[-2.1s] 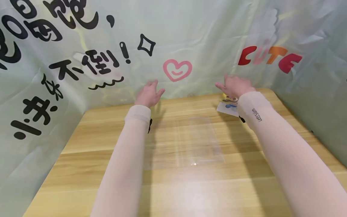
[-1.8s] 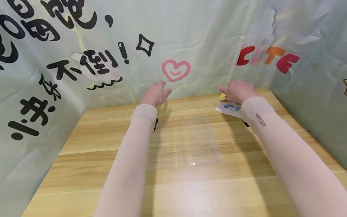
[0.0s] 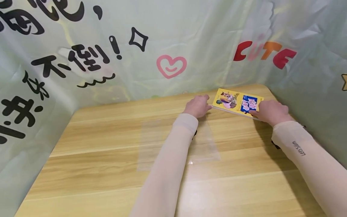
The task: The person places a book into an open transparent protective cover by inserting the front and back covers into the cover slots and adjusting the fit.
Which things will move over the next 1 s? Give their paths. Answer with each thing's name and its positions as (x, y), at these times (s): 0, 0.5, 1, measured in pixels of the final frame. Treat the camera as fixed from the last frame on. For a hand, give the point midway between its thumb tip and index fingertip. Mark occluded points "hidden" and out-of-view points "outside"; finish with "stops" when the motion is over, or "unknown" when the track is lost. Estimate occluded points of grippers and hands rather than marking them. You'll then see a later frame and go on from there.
left hand: (214, 102) (216, 106) (219, 107)

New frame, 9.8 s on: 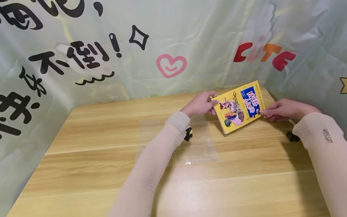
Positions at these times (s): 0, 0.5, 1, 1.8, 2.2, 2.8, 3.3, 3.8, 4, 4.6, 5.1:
yellow paperback book: (239, 107) (238, 99) (234, 99) (222, 104) (216, 109) (205, 118) (198, 126) (195, 130) (195, 132) (194, 136) (195, 137)
left hand: (222, 101) (220, 100) (217, 109) (206, 126) (200, 136) (191, 147) (185, 156) (183, 161) (183, 162) (183, 165) (184, 166)
right hand: (267, 117) (266, 102) (260, 91) (244, 86) (236, 88) (222, 95) (213, 102) (208, 107) (208, 108) (207, 114) (206, 115)

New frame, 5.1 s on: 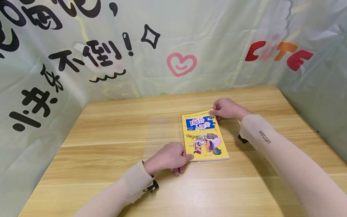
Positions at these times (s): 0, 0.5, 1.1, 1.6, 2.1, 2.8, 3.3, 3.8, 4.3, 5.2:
yellow paperback book: (203, 136) (203, 136) (203, 137) (203, 137) (206, 136) (210, 134) stops
left hand: (192, 164) (192, 164) (192, 165) (191, 165) (195, 165) (200, 162) (201, 162) (199, 159) (192, 145) (181, 134)
right hand: (215, 115) (215, 116) (215, 117) (215, 117) (215, 115) (219, 113) (220, 112) (220, 109) (219, 107) (216, 103)

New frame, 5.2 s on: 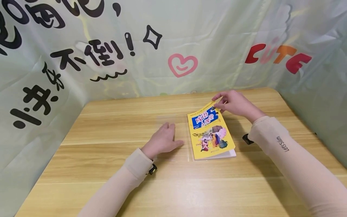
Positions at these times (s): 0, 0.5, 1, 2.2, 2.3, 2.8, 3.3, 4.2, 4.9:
yellow paperback book: (211, 132) (211, 132) (210, 133) (209, 134) (208, 134) (207, 134) (204, 134) (202, 135) (200, 135)
left hand: (181, 134) (176, 135) (173, 135) (175, 136) (174, 136) (175, 137) (173, 133) (173, 127) (173, 129)
right hand: (217, 104) (212, 101) (207, 101) (195, 109) (193, 109) (189, 113) (185, 118) (184, 127) (185, 130)

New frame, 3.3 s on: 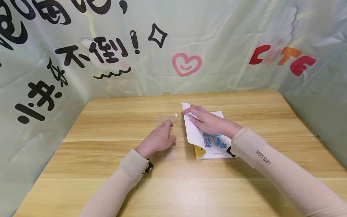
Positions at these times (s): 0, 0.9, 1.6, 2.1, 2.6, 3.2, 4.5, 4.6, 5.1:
yellow paperback book: (208, 134) (205, 135) (203, 135) (202, 135) (201, 135) (200, 135) (197, 135) stops
left hand: (176, 132) (176, 126) (176, 128) (177, 130) (177, 131) (176, 130) (170, 140) stops
right hand: (189, 117) (187, 127) (188, 129) (186, 131) (183, 132) (183, 133) (193, 132) stops

